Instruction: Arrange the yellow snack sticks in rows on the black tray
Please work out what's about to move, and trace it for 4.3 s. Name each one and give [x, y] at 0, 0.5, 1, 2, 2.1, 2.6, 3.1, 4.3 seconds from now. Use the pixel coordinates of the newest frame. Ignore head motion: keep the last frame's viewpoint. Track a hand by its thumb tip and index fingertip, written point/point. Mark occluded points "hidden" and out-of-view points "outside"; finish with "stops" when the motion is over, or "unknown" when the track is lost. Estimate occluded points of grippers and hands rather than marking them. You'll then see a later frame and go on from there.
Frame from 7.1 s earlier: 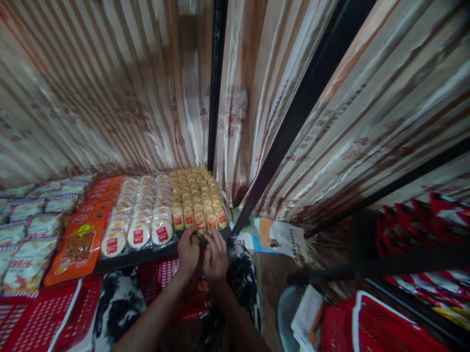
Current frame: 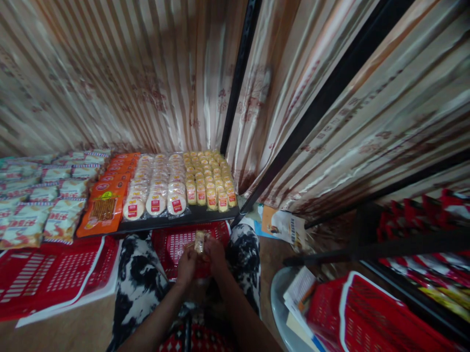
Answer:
yellow snack pack with red label: [200, 242] [198, 242] [201, 242] [210, 241] [208, 242] [207, 242] [207, 237] [207, 202]

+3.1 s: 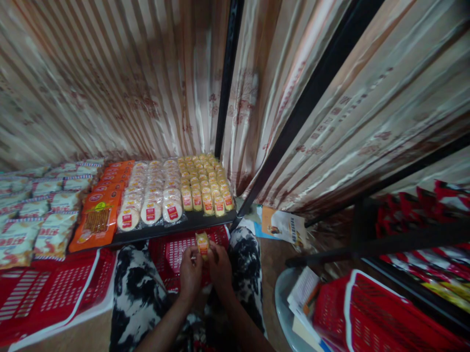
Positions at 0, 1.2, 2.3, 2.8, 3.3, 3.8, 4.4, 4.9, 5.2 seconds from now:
yellow snack pack with red label: [203, 245] [200, 209] [200, 201] [200, 199] [200, 199] [200, 199] hidden hidden hidden
left hand: [200, 253]/[199, 250] [194, 217]/[195, 216] [195, 214]/[194, 210] [196, 214]/[193, 210] [196, 212]/[196, 209] [207, 212]/[202, 196] [209, 209]/[206, 194] [210, 208]/[209, 192] [212, 207]/[210, 192]
right hand: [210, 250]/[208, 243] [206, 227]/[204, 214] [205, 225]/[199, 213] [215, 220]/[214, 209] [220, 211]/[225, 199] [216, 205]/[229, 193] [215, 203]/[226, 190] [216, 200]/[229, 187] [215, 199]/[226, 186]

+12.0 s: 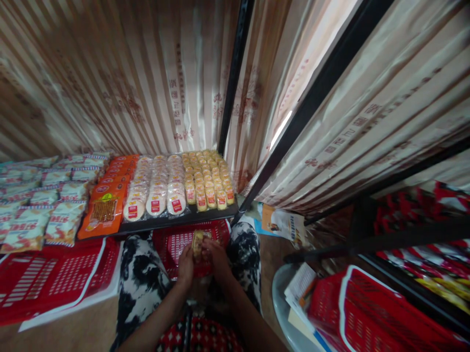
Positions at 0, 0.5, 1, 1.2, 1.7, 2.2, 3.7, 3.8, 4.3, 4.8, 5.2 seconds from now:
yellow snack pack with red label: [198, 243] [195, 244] [198, 244] [201, 244] [205, 239] [204, 237] [194, 219] [192, 216] [190, 206] [191, 203] [192, 202]
left hand: [192, 248]/[197, 244] [194, 248]/[199, 245] [197, 250]/[199, 245] [198, 248]/[198, 246] [204, 247]/[200, 247] [200, 248]/[200, 245] [189, 230]/[190, 221] [187, 227]/[188, 218] [186, 216]/[186, 207] [186, 213]/[186, 205] [188, 212]/[188, 206]
right hand: [205, 243]/[203, 241] [205, 243]/[203, 242] [206, 245]/[203, 242] [208, 245]/[205, 243] [207, 244]/[204, 244] [205, 245]/[202, 241] [199, 229]/[197, 219] [199, 227]/[196, 216] [195, 219]/[194, 207] stops

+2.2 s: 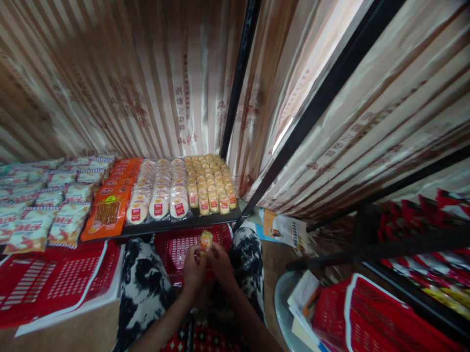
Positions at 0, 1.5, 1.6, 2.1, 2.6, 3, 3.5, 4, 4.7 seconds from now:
yellow snack pack with red label: [206, 242] [196, 223] [195, 220] [192, 210] [193, 207] stops
left hand: [202, 252]/[202, 250] [191, 234]/[192, 225] [190, 231]/[191, 222] [189, 220]/[188, 211] [189, 217]/[189, 209] [190, 216]/[191, 209] [190, 216]/[191, 209] [190, 219]/[193, 213] [190, 216]/[185, 206]
right hand: [208, 249]/[205, 245] [202, 233]/[200, 223] [201, 231]/[199, 220] [198, 223]/[196, 211] [198, 221]/[196, 210] [198, 221]/[195, 210] [199, 220]/[195, 210] [199, 221]/[195, 213] [217, 213]/[219, 200]

